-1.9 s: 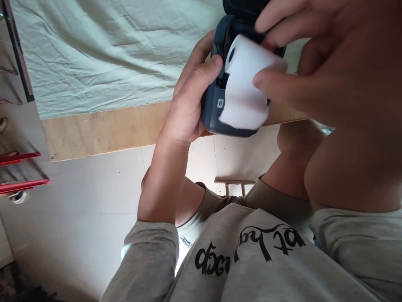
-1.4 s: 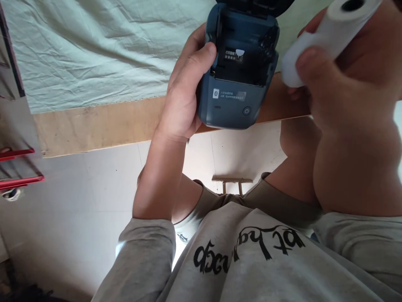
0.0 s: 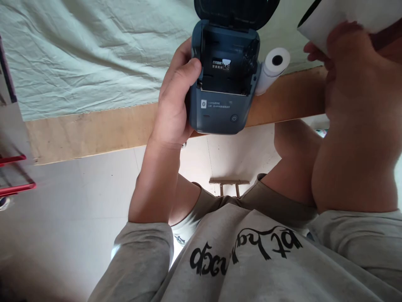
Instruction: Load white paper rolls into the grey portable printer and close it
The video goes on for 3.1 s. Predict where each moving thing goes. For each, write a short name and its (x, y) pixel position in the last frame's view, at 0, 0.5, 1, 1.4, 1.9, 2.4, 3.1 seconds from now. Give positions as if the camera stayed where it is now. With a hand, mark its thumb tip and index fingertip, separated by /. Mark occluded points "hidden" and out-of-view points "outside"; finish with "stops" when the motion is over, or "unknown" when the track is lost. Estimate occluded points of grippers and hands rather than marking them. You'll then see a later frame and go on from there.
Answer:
white paper roll with wide core: (306, 32) (279, 21) (235, 45) (218, 78) (227, 82) (222, 93) (216, 107)
left hand: (189, 59)/(209, 37) (192, 60)/(208, 37) (190, 61)/(207, 34) (194, 68)/(208, 34) (220, 119)/(209, 17) unknown

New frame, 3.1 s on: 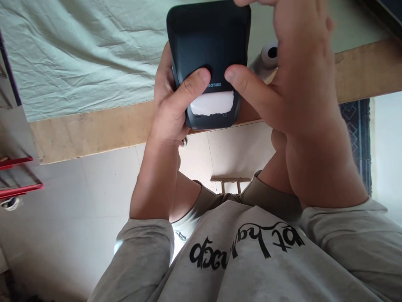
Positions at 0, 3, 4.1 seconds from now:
white paper roll with narrow core: (266, 60) (266, 60) (231, 30)
white paper roll with wide core: (212, 103) (311, 24) (311, 24)
left hand: (200, 69)/(200, 35) (184, 50)/(203, 26) (184, 60)/(193, 3)
right hand: (238, 72)/(241, 8) (299, 60)/(326, 1) (243, 55)/outside

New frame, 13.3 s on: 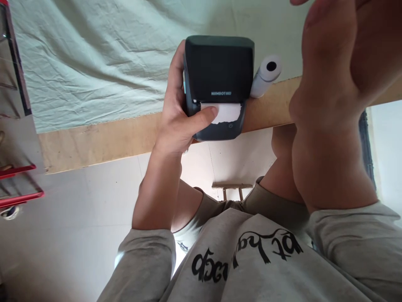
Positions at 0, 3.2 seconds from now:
white paper roll with wide core: (224, 112) (209, 123)
left hand: (216, 114)/(196, 49) (209, 88)/(202, 68)

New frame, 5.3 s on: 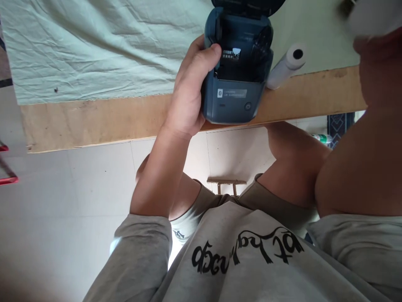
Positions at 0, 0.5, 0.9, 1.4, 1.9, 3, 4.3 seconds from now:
grey portable printer: (236, 69) (238, 70) (239, 66) (240, 67) (240, 66) (240, 68) (247, 68)
white paper roll with narrow core: (287, 65) (287, 65) (287, 65) (294, 59) (296, 54) (274, 24) (257, 71)
left hand: (217, 42)/(231, 39) (217, 43)/(231, 37) (217, 44)/(236, 36) (220, 43)/(234, 36) (221, 44)/(242, 39) (219, 47)/(238, 12) (238, 93)/(232, 9)

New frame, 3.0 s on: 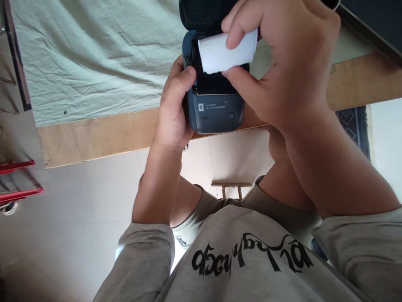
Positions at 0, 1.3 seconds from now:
white paper roll with narrow core: (226, 52) (221, 92)
left hand: (191, 68)/(205, 37) (216, 108)/(198, 35)

